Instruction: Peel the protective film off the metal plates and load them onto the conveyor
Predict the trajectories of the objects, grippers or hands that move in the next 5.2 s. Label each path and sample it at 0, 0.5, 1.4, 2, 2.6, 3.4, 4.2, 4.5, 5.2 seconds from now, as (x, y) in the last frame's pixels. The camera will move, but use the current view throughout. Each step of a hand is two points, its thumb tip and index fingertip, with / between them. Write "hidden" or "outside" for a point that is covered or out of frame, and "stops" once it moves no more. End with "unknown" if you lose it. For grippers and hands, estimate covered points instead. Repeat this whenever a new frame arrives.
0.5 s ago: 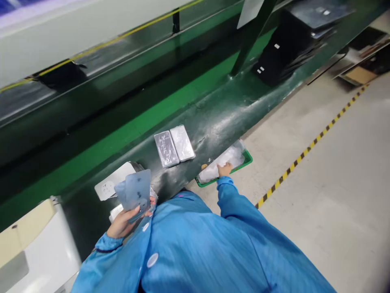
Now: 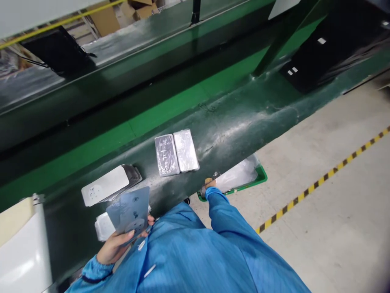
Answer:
stack of silver metal plates: (130, 211) (113, 221) outside outside outside outside outside outside outside
left hand: (135, 228)/(146, 217) (105, 247)/(131, 226) outside outside outside outside outside outside outside

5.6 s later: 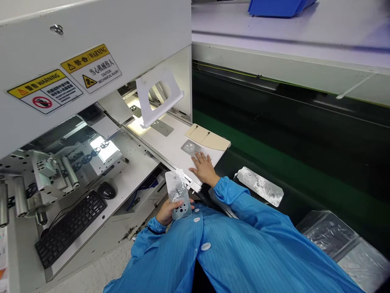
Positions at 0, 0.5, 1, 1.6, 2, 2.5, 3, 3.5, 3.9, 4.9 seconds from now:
stack of silver metal plates: (178, 195) (177, 194) (178, 194) (236, 185) (249, 181) (251, 180) (256, 184) stops
stack of silver metal plates: hidden hidden hidden hidden hidden hidden (226, 199) (230, 200) (236, 205) (222, 203)
left hand: (183, 201)/(189, 199) (183, 200)/(190, 201) (185, 200)/(190, 198) (210, 184)/(210, 178) (227, 199)/(227, 192) (238, 185)/(241, 180) (217, 213)/(220, 210) (217, 212)/(220, 210) (234, 223)/(233, 196) (212, 229)/(235, 211)

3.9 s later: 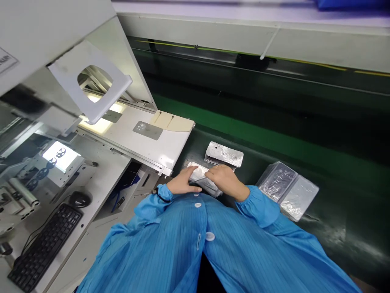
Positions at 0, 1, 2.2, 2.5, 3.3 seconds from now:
stack of silver metal plates: (202, 177) (180, 177) (181, 173) (183, 177) (181, 174)
translucent protective film: hidden (181, 166) (166, 164) (186, 155) (174, 162)
left hand: (200, 192)/(199, 170) (175, 202)/(196, 182) (169, 204)/(195, 174) (175, 199)/(195, 176) (171, 203)/(195, 175)
right hand: (209, 176)/(208, 180) (189, 161)/(187, 165) (179, 149)/(182, 152) (197, 111)/(203, 119) (170, 154)/(173, 157)

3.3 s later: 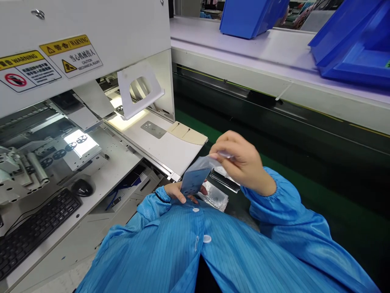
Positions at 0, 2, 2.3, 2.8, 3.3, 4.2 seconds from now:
stack of silver metal plates: (194, 180) (234, 190) (220, 184) (161, 171) (145, 175) (145, 171)
metal plate with camera holes: hidden hidden hidden (179, 160) (168, 143) (165, 134)
left hand: (184, 204)/(206, 184) (238, 196)/(241, 198) (222, 192)/(225, 186) (162, 170)/(168, 172) (146, 173)/(154, 174) (146, 171)/(154, 174)
right hand: (210, 155)/(209, 158) outside (263, 196)/(255, 190) (194, 165)/(188, 165) (167, 159)/(168, 150) (157, 151)/(166, 142)

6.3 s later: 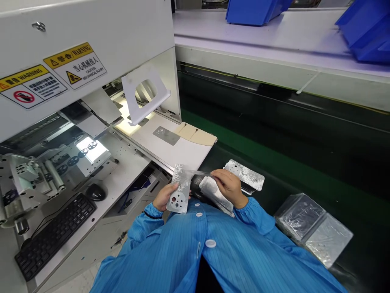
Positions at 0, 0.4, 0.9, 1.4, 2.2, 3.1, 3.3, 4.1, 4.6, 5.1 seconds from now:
stack of silver metal plates: (180, 189) (181, 189) (175, 190) (171, 186) (169, 184) (169, 185) (169, 186) (169, 188) (195, 191) (245, 176)
metal plate with camera holes: (199, 173) (216, 164) (202, 163) (197, 160) (190, 153) (188, 148) (188, 147) (184, 145) (192, 144) (192, 144)
left hand: (179, 183)/(185, 184) (180, 184)/(183, 187) (174, 184)/(178, 186) (170, 181)/(174, 184) (168, 181)/(172, 184) (168, 182)/(172, 185) (168, 182)/(171, 186) (168, 183)/(171, 187) (188, 177)/(190, 179) (207, 193)/(207, 193)
right hand: (215, 176)/(210, 174) (227, 172)/(221, 167) (213, 170)/(208, 165) (209, 166)/(203, 162) (186, 167)/(185, 159) (183, 166)/(186, 155) (183, 165)/(186, 155) (185, 166)/(184, 156) (211, 189)/(202, 185) (242, 186)/(242, 177)

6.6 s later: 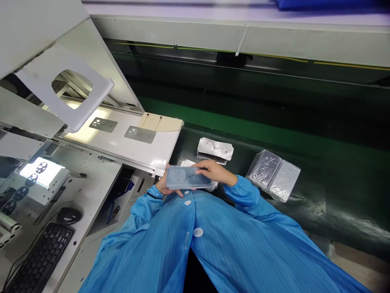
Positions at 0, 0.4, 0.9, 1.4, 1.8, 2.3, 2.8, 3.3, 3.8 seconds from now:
stack of silver metal plates: (215, 148) (215, 148) (215, 147) (214, 140) (190, 145) (173, 145) (169, 145) (158, 143) (159, 144)
film-wrapped stack of metal plates: (188, 177) (182, 175) (164, 178) (160, 183) (156, 187) (151, 189) (147, 189) stops
left hand: (172, 164)/(190, 174) (176, 193)/(189, 178) (167, 201)/(176, 177) (165, 208)/(174, 179) (161, 211)/(169, 182) (157, 212)/(165, 182) (153, 211)/(161, 184) (151, 210)/(162, 183) (150, 209)/(161, 182)
right hand: (194, 172)/(190, 170) (204, 157)/(201, 150) (222, 157)/(216, 152) (227, 144)/(225, 141) (201, 145)/(202, 144) (185, 144)/(186, 144) (179, 142)/(180, 142) (169, 145)/(167, 145) (160, 160)/(158, 151)

